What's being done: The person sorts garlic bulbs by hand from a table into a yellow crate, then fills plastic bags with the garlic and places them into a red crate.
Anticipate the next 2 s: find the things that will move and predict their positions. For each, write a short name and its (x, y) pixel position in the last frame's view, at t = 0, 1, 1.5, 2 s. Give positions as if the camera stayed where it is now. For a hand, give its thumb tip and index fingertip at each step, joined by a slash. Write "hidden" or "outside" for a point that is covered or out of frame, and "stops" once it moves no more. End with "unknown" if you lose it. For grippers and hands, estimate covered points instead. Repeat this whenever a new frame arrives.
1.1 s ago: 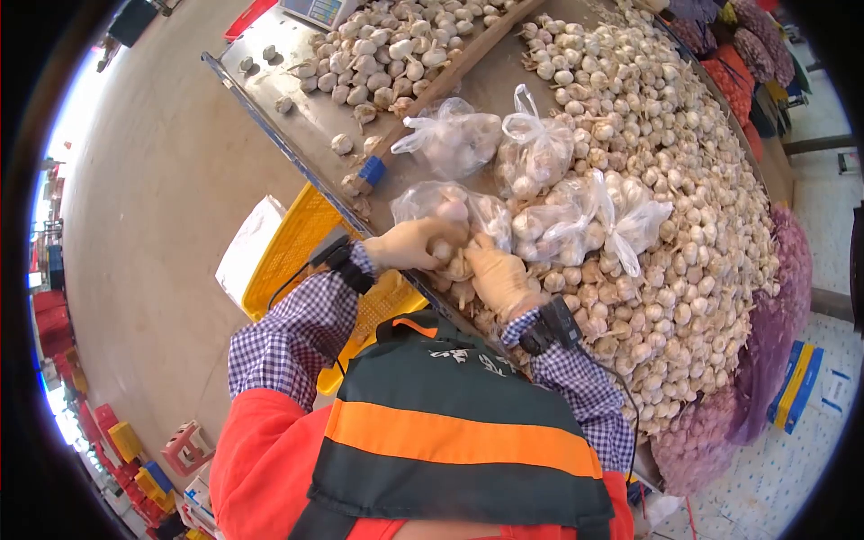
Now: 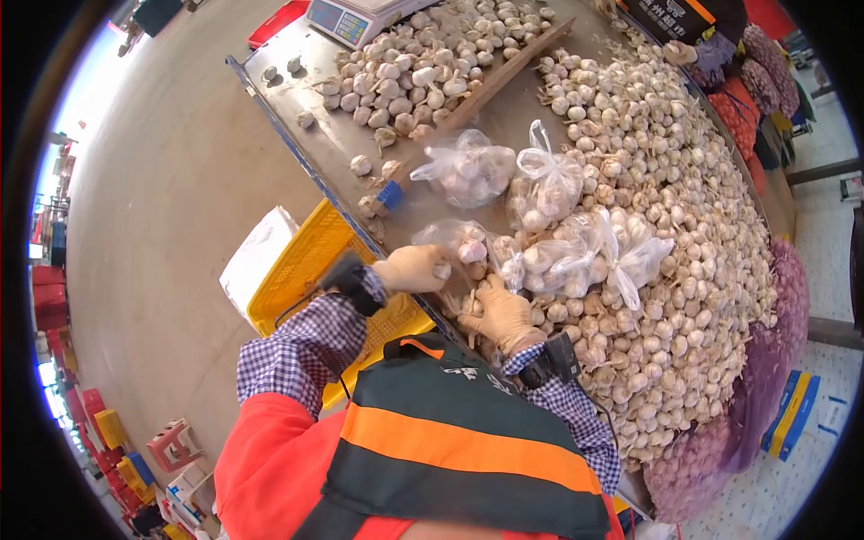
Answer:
handful of garlic bulbs: (441, 269) (437, 236) (471, 260) (453, 249)
open clear plastic bag: (470, 254) (474, 267) (500, 254) (500, 254)
left hand: (442, 277)/(442, 262) (433, 215)/(471, 226) (434, 227)/(482, 239) (414, 225)/(459, 229)
right hand: (461, 322)/(480, 301) (462, 323)/(473, 295) (469, 295)/(489, 261) (476, 298)/(508, 256)

